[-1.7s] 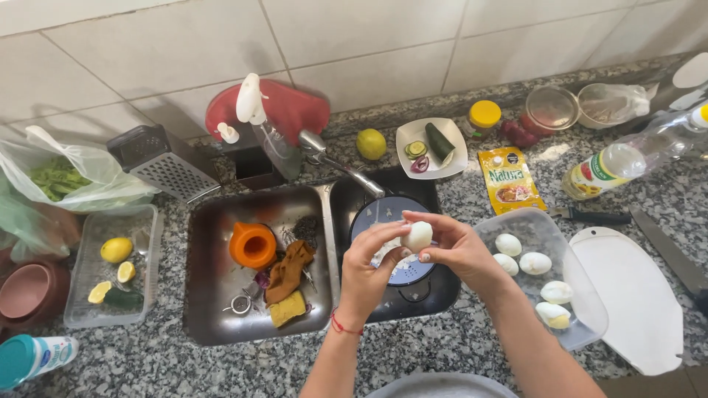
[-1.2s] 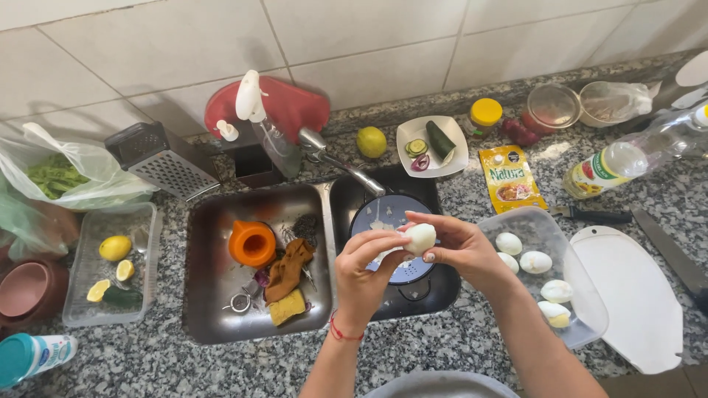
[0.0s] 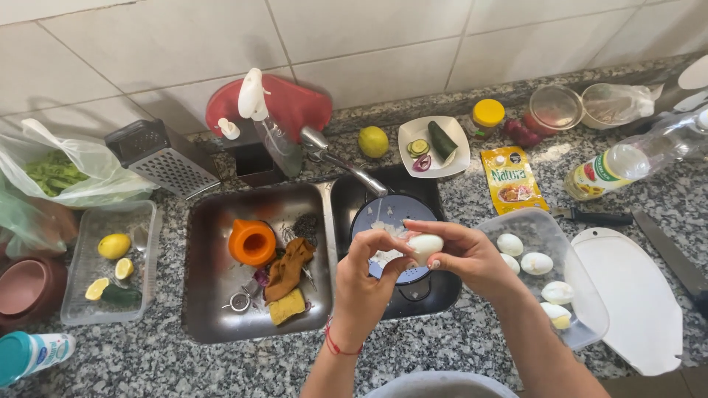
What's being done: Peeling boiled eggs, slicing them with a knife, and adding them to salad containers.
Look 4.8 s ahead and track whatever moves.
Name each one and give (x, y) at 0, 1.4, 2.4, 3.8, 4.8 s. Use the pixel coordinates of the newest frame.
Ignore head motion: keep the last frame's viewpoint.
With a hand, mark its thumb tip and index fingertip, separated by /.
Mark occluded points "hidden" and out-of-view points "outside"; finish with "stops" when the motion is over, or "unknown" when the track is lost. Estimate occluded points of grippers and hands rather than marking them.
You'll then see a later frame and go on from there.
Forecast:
white boiled egg: (424, 248) (411, 243) (402, 252) (403, 242) (406, 242)
left hand: (412, 259)/(393, 245) (395, 241)/(399, 224) (383, 239)/(388, 236) (397, 243)/(400, 230) (389, 233)/(399, 224)
right hand: (427, 261)/(411, 226) (408, 254)/(408, 229) (402, 264)/(400, 239) (404, 257)/(409, 228) (398, 253)/(406, 227)

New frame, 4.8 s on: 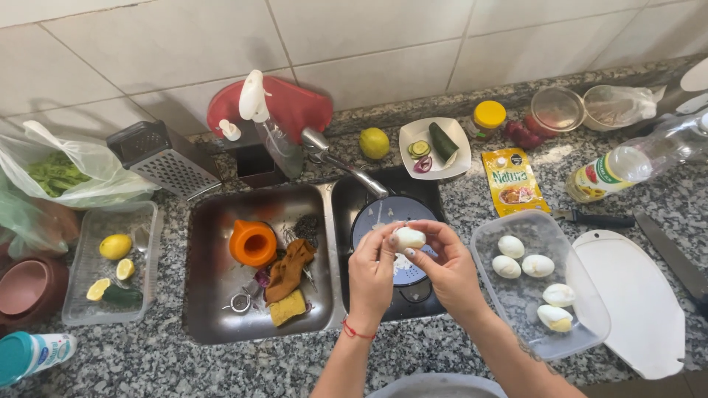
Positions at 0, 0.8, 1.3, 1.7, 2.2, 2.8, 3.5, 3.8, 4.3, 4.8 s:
white boiled egg: (408, 240) (415, 238) (383, 206) (393, 206) (394, 207) (392, 209) (395, 206) (396, 207) (392, 206) (385, 208)
left hand: (391, 231)/(401, 222) (402, 234)/(406, 219) (370, 199)/(375, 194) (377, 203)/(379, 196) (383, 201)/(384, 197) (374, 200)/(380, 198) (386, 204)/(381, 199) (386, 203)/(379, 203) (372, 215)/(376, 199) (374, 196)/(379, 190)
right hand: (400, 251)/(408, 225) (401, 254)/(414, 223) (379, 214)/(382, 190) (385, 205)/(389, 190) (387, 213)/(392, 193) (386, 214)/(392, 195) (389, 214)/(392, 191) (392, 214)/(395, 191) (403, 197)/(389, 203) (382, 221)/(385, 191)

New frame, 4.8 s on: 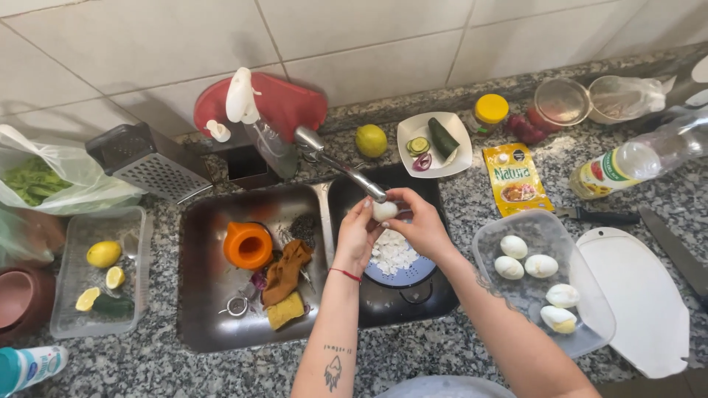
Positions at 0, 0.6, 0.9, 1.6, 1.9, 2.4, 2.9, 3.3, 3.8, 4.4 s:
white boiled egg: (384, 210) (401, 217) (489, 227) (538, 249) stops
left hand: (372, 200)/(377, 193) (382, 203)/(387, 196) (364, 244)/(369, 239) (392, 227)/(389, 231) (380, 216)/(383, 222) (397, 208)/(393, 202) (399, 244)/(398, 241) (406, 254)/(406, 249) (398, 244)/(399, 240) (377, 209)/(376, 208)
right hand: (380, 226)/(384, 194) (396, 234)/(401, 203) (480, 249)/(491, 216) (406, 238)/(405, 231) (383, 205)/(381, 196) (394, 211)/(386, 200) (419, 270)/(418, 263) (532, 273)/(530, 265) (533, 254)/(535, 253) (389, 211)/(389, 212)

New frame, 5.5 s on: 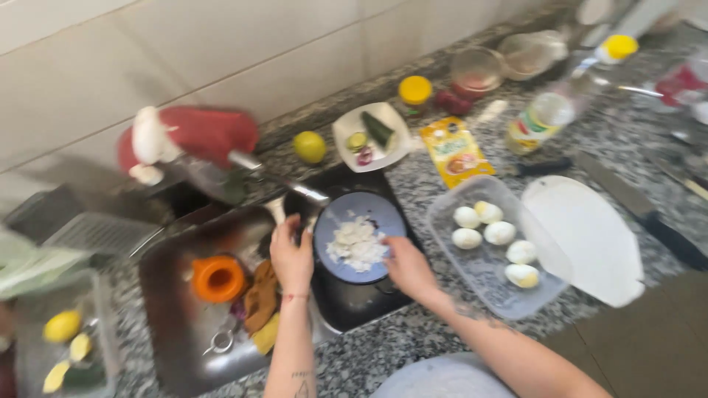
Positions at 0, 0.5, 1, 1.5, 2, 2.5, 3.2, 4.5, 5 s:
blue enamel colander: (360, 237) (360, 234) (365, 245) (332, 304) (228, 317) (269, 292) (301, 291) (279, 285) (243, 309)
pile of white eggshell pieces: (356, 243) (356, 243) (348, 277) (309, 348) (218, 330) (242, 302) (266, 305) (238, 341) (263, 349)
left hand: (308, 231)/(297, 217) (269, 186)/(265, 159) (227, 344)/(217, 325) (278, 369)/(277, 330) (174, 385)/(172, 360) (206, 330)/(204, 291) (242, 345)/(224, 291) (227, 348)/(201, 302) unknown
right hand: (387, 260)/(384, 240) (378, 257)/(404, 254) (405, 277)/(411, 276) (382, 330)/(390, 331) (376, 277)/(375, 265) (288, 389)/(285, 328) (237, 345)/(228, 312) (252, 322)/(237, 297) (308, 333)/(311, 318)

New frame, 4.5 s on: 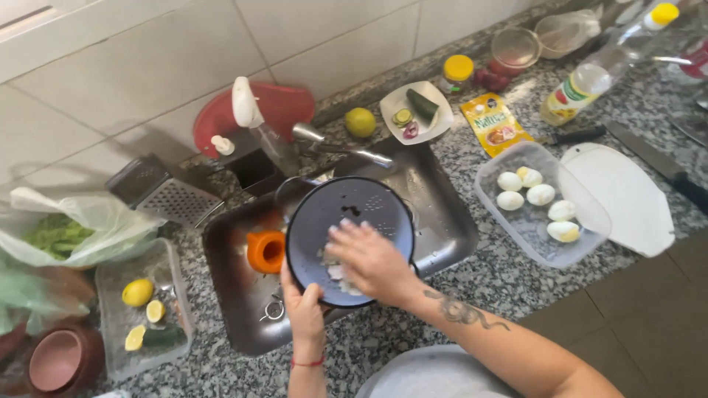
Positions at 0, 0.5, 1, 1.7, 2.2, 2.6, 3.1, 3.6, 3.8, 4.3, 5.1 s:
blue enamel colander: (350, 241) (335, 257) (558, 253) outside outside outside outside outside outside outside outside
pile of white eggshell pieces: (346, 271) (357, 279) (574, 282) outside outside outside outside outside outside outside outside
right hand: (344, 262)/(331, 240) (396, 270)/(391, 261) (693, 266)/(643, 255) outside outside outside outside outside outside outside outside

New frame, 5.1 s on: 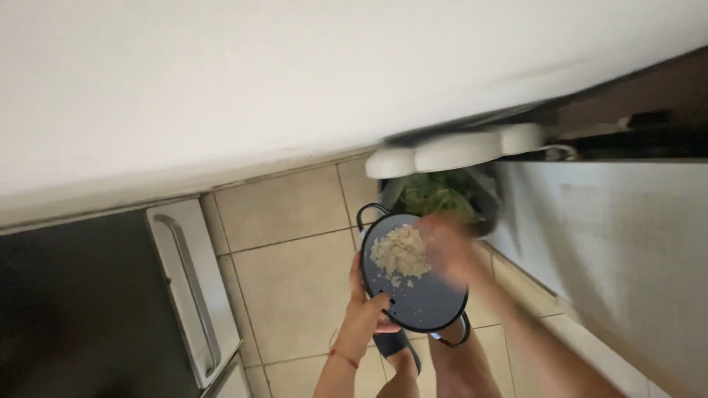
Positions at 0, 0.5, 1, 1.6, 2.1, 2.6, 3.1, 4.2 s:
blue enamel colander: (414, 272) (421, 268) (423, 267) (421, 268) (416, 272) (417, 273) (430, 276) (421, 277)
pile of white eggshell pieces: (400, 253) (444, 219) (452, 206) stops
left hand: (384, 301)/(358, 255) (396, 292)/(365, 250) (399, 296)/(367, 247) (392, 296)/(364, 247) (385, 297)/(362, 252) (388, 303)/(362, 256) stops
right hand: (419, 246)/(406, 233) (427, 253)/(413, 245) (395, 293)/(385, 281) (387, 276)/(381, 273) (420, 229)/(422, 214) (408, 251)/(406, 235) (390, 237)/(375, 250) (387, 267)/(387, 263)

